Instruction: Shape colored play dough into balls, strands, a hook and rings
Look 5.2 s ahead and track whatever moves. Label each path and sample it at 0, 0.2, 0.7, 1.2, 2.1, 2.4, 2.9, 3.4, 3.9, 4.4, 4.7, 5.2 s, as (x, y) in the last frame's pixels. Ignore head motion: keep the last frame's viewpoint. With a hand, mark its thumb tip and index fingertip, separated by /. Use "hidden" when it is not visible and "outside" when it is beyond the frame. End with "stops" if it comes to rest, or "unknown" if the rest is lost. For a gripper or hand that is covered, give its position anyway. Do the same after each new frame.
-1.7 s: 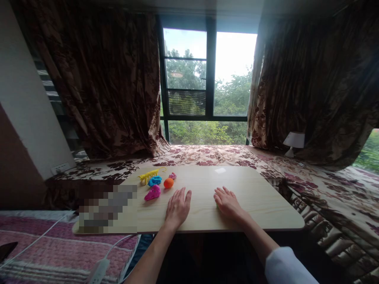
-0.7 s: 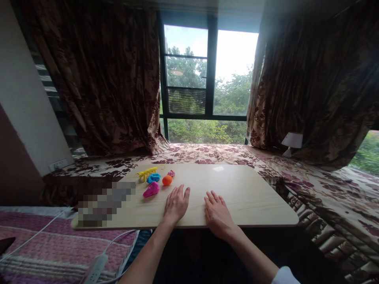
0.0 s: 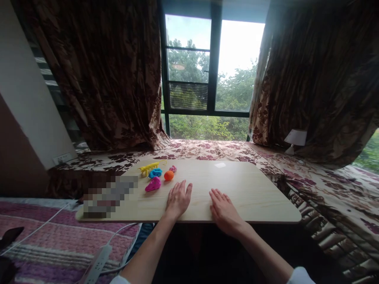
green play dough: hidden hidden hidden hidden (225, 200) (216, 194) (204, 189) hidden hidden hidden hidden hidden
left hand: (191, 187)/(186, 181) (191, 187)/(186, 182) (190, 187)/(186, 181) (190, 186)/(185, 181) (188, 185)/(185, 180) (204, 193)/(206, 188) (198, 189)/(205, 189) (197, 186)/(202, 189) (192, 193)/(186, 186) stops
right hand: (212, 207)/(209, 194) (193, 191)/(196, 187) (210, 210)/(207, 196) (211, 189)/(211, 185) (230, 193)/(224, 193) (220, 192)/(217, 188) (210, 194)/(208, 185) (201, 180)/(198, 177) (204, 189)/(206, 187) (208, 207)/(209, 193) (204, 182)/(206, 177) (205, 204)/(207, 192)

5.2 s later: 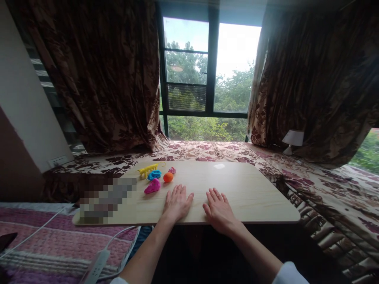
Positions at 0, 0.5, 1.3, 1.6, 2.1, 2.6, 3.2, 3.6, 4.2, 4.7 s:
green play dough: hidden hidden (209, 209) (209, 209) (209, 208) (210, 206) (211, 203) (212, 202) (214, 200) (207, 199)
right hand: (205, 205)/(207, 193) (204, 207)/(206, 193) (205, 216)/(205, 200) (199, 185)/(203, 180) (204, 214)/(206, 198) (202, 198)/(203, 188) (198, 184)/(202, 179) (221, 212)/(212, 192) (221, 201)/(219, 186) (236, 190)/(236, 182)

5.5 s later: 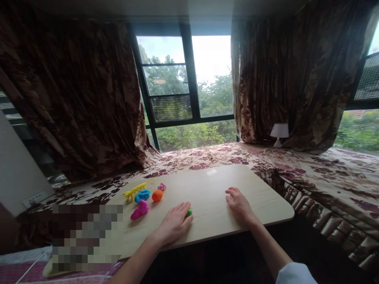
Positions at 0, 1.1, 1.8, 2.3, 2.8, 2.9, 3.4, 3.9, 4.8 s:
green play dough: (185, 214) (176, 212) (178, 214) (181, 217) (185, 221) (183, 218) (186, 222) (185, 215) (190, 216)
left hand: (193, 212)/(194, 204) (196, 196)/(189, 192) (197, 200)/(190, 194) unknown
right hand: (229, 196)/(226, 192) (228, 197)/(225, 195) (229, 197)/(224, 195) (228, 197)/(224, 196) (228, 198)/(224, 196) (228, 198)/(224, 196) (228, 198)/(224, 196) (228, 197)/(224, 195) (203, 207)/(198, 198)

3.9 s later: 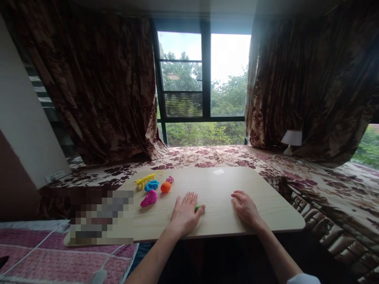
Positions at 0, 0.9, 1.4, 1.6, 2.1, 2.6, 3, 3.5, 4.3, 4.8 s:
green play dough: (192, 210) (198, 212) (200, 224) (202, 213) (202, 218) (202, 219) (202, 205) (202, 211) (200, 211) (201, 220)
left hand: (202, 208)/(198, 195) (191, 215)/(194, 207) (169, 209)/(173, 203) (168, 207)/(172, 202) (169, 206)/(172, 203) (169, 206)/(172, 203) (170, 206)/(173, 203) (169, 206)/(172, 203) (193, 205)/(191, 206) (199, 234)/(201, 215)
right hand: (236, 199)/(231, 197) (212, 205)/(207, 196) (187, 232)/(185, 216) (185, 208)/(191, 199) (181, 226)/(184, 210) (180, 228)/(180, 211) (183, 198)/(188, 192) (182, 215)/(186, 200) (204, 216)/(203, 203) (209, 229)/(203, 212)

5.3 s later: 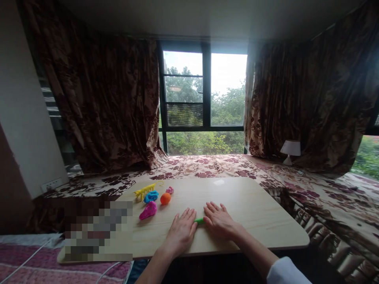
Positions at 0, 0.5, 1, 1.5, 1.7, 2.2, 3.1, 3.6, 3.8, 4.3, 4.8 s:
green play dough: (200, 221) (200, 222) (202, 238) (202, 222) (202, 236) (201, 220) (199, 219) (199, 216) (199, 220) (203, 237) (203, 229)
left hand: (196, 223)/(199, 213) (196, 224)/(197, 212) (196, 253)/(200, 231) (197, 225)/(201, 215) (198, 250)/(203, 230) (198, 222)/(200, 212) (184, 223)/(188, 218) (176, 218)/(180, 214) (175, 218)/(179, 213) (202, 255)/(203, 230) (201, 235)/(200, 218)
right hand: (205, 219)/(204, 208) (205, 221)/(206, 209) (212, 263)/(207, 232) (207, 224)/(204, 211) (211, 257)/(205, 232) (206, 221)/(204, 210) (201, 221)/(200, 209) (194, 221)/(198, 207) (194, 228)/(198, 210) (216, 262)/(211, 230) (212, 240)/(210, 218)

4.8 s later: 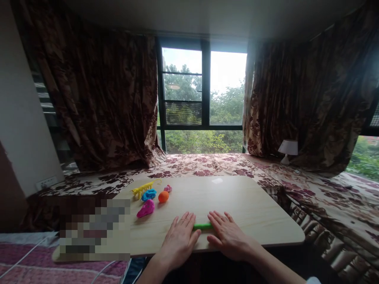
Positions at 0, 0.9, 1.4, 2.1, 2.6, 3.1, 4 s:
green play dough: (201, 226) (202, 239) (202, 222) (204, 225) (201, 217) (200, 216) (196, 221)
left hand: (199, 232)/(198, 216) (196, 265)/(197, 234) (205, 239)/(204, 218) (206, 243)/(206, 223) (193, 223)/(194, 211) (189, 225)/(193, 212) (193, 223)/(196, 216)
right hand: (210, 237)/(208, 216) (221, 271)/(215, 235) (211, 236)/(208, 216) (214, 247)/(209, 222) (209, 218)/(207, 207) (208, 239)/(202, 222) (204, 227)/(199, 215)

